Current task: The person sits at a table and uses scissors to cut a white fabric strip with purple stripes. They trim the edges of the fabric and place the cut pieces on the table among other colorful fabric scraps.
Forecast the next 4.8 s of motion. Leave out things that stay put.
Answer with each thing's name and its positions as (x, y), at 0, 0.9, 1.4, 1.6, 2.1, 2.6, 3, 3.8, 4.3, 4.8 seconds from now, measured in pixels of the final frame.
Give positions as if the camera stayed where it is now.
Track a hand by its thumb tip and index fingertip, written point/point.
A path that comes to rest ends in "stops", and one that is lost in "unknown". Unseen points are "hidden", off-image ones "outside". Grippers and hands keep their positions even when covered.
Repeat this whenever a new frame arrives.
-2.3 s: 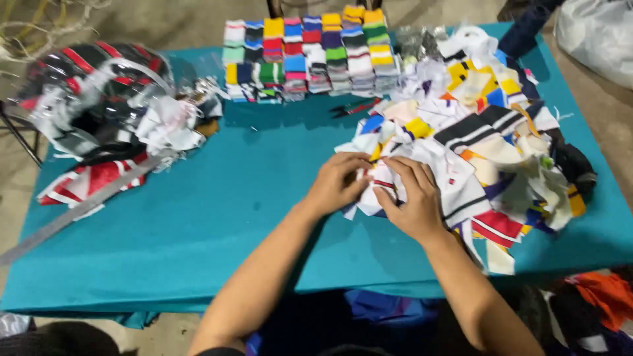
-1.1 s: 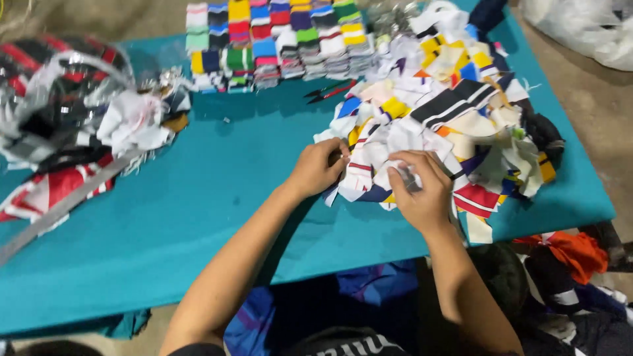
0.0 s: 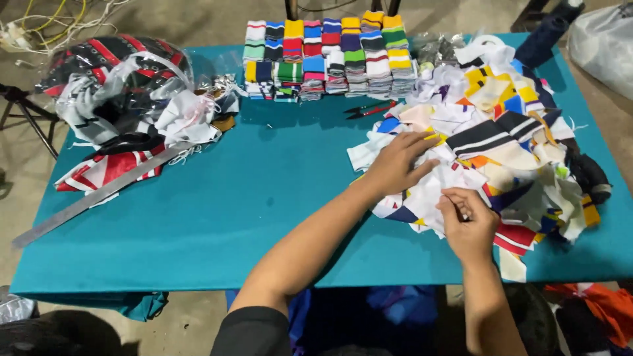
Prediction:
black fabric strip with white stripes: (493, 133) (493, 133) (493, 133) (493, 133) (477, 135) (473, 127) (383, 164) (382, 179) (376, 180) (406, 201)
yellow fabric strip with purple and white edge: hidden (465, 256) (465, 256) (465, 256) (465, 256) (465, 256) (465, 256) (465, 259) (452, 245) (449, 238)
left hand: (436, 163)/(439, 141) (434, 160)/(436, 143) (429, 154)/(433, 147) (428, 153)/(431, 148) (444, 124)/(442, 112) (439, 119)/(448, 114) (335, 144)/(329, 159) (340, 160)/(346, 160) (341, 163)/(347, 163) (413, 134)/(419, 121)
right hand: (444, 196)/(444, 194) (451, 179)/(443, 180) (450, 140)/(448, 141) (454, 141)/(453, 139) (490, 139)/(492, 134) (483, 135)/(490, 130) (465, 139)/(468, 137) (457, 232)/(475, 238) (444, 191)/(449, 188) (439, 177)/(435, 172)

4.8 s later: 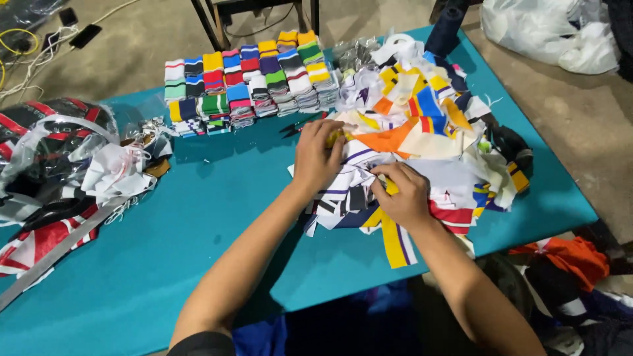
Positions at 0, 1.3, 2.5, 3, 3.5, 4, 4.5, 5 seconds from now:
white fabric strip with purple stripe: (354, 166) (371, 174) (221, 271) (242, 262) (255, 249) (271, 228) (290, 219) (236, 245)
yellow fabric strip with purple and white edge: (396, 232) (366, 212) stops
left hand: (342, 139)/(343, 125) (364, 192)/(359, 166) (215, 275)/(223, 266) (235, 240)/(247, 229) (230, 230)/(230, 220) (265, 253)/(257, 241) (279, 238)/(262, 200) (219, 233)/(231, 223)
right hand: (376, 174)/(371, 170) (387, 164)/(389, 175) (272, 282)/(260, 239) (245, 265)/(239, 262) (270, 233)/(261, 232) (277, 214)/(267, 195) (297, 190)/(281, 173) (283, 216)/(275, 186)

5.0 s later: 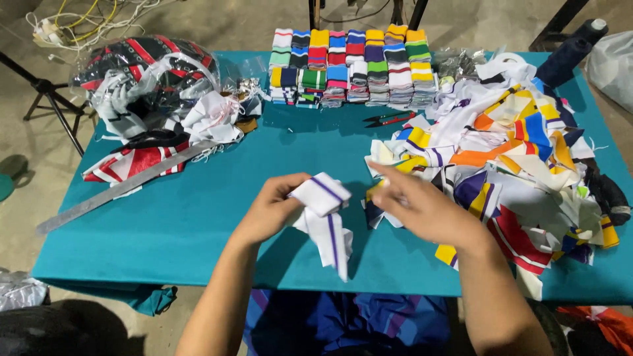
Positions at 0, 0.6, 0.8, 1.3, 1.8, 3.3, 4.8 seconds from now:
white fabric strip with purple stripe: (324, 213) (207, 161) (239, 150) (312, 196) (316, 201) (335, 185) (340, 172)
left hand: (309, 197)/(326, 190) (167, 148)/(175, 130) (219, 139)/(218, 135) (312, 175)/(319, 167) (322, 189)/(338, 188) (333, 164)/(339, 167) (334, 161)/(331, 149)
right hand: (378, 198)/(371, 168) (372, 220)/(368, 202) (397, 205)/(396, 184) (387, 177)/(367, 162) (382, 161)/(366, 141) (350, 157)/(347, 161) (359, 152)/(370, 122)

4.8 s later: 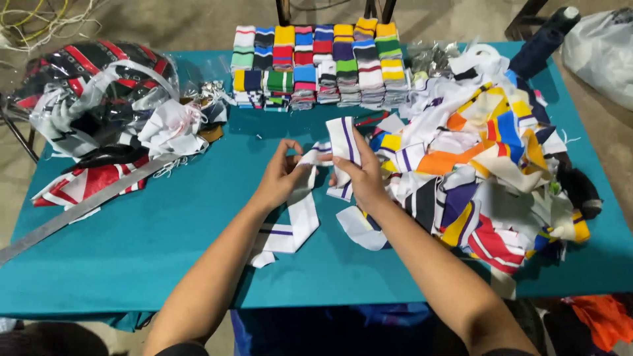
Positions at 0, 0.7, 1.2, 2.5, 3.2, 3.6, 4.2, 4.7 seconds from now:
white fabric strip with purple stripe: (315, 178) (317, 183) (349, 157) (311, 162) (313, 171) (313, 167) (281, 189) (267, 203)
left hand: (308, 166)/(304, 153) (320, 158)/(318, 143) (353, 214)/(369, 227) (305, 149)/(306, 169) (295, 147)/(289, 120) (283, 134)/(289, 135) (230, 197)/(227, 204) (344, 191)/(349, 163)
right hand: (333, 157)/(344, 124) (335, 147)/(337, 155) (356, 61)/(351, 63) (320, 171)/(324, 177) (329, 176)/(334, 183) (326, 172)/(332, 181) (337, 174)/(340, 179) (341, 185)/(333, 181)

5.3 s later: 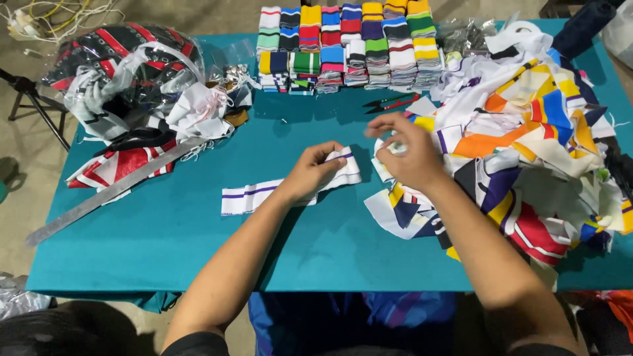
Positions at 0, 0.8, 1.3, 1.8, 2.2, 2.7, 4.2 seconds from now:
white fabric strip with purple stripe: (289, 188) (282, 206) stops
red and black thread snips: (391, 103) (391, 103) (391, 103) (391, 103) (391, 103) (391, 103) (380, 121)
left hand: (347, 162)/(352, 163) (345, 164)/(359, 163) (341, 161)/(350, 160) (342, 160)/(346, 158) (336, 150)/(342, 150) (335, 158)/(341, 157) (219, 84)/(218, 35)
right hand: (381, 150)/(369, 126) (360, 170)/(351, 161) (359, 162)/(361, 160) (356, 162)/(358, 157) (357, 158)/(357, 153) (369, 142)/(367, 138) (381, 126)/(382, 114)

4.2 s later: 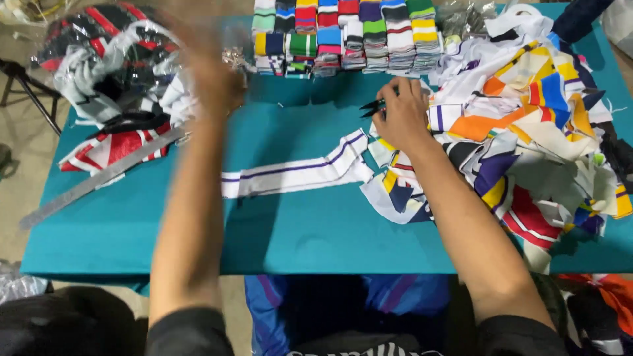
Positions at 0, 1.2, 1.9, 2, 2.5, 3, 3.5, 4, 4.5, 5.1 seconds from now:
white fabric strip with purple stripe: (297, 174) (297, 174) (297, 174) (297, 174) (297, 174) (297, 174) (297, 174) (283, 179) (289, 178) (289, 178)
red and black thread snips: (378, 106) (379, 134) (421, 126) (394, 122) (364, 135) (342, 158) (364, 150) (388, 141) (381, 146) (387, 136)
left hand: (214, 65)/(211, 12) (387, 249)/(340, 212) (356, 158)/(363, 141) (367, 168)/(366, 156) (371, 180)/(367, 167) (354, 175)/(351, 139) (368, 179)/(367, 158) (341, 164)/(365, 148) (328, 162)/(339, 165) (354, 161)/(367, 136)
right hand: (379, 111)/(380, 98) (358, 135)/(371, 136) (387, 112)/(405, 122) (356, 128)/(369, 119) (330, 150)/(328, 133) (323, 157)/(327, 148) (386, 149)/(396, 142) (383, 139)/(395, 137) (374, 151)/(384, 153) (365, 140)/(378, 154)

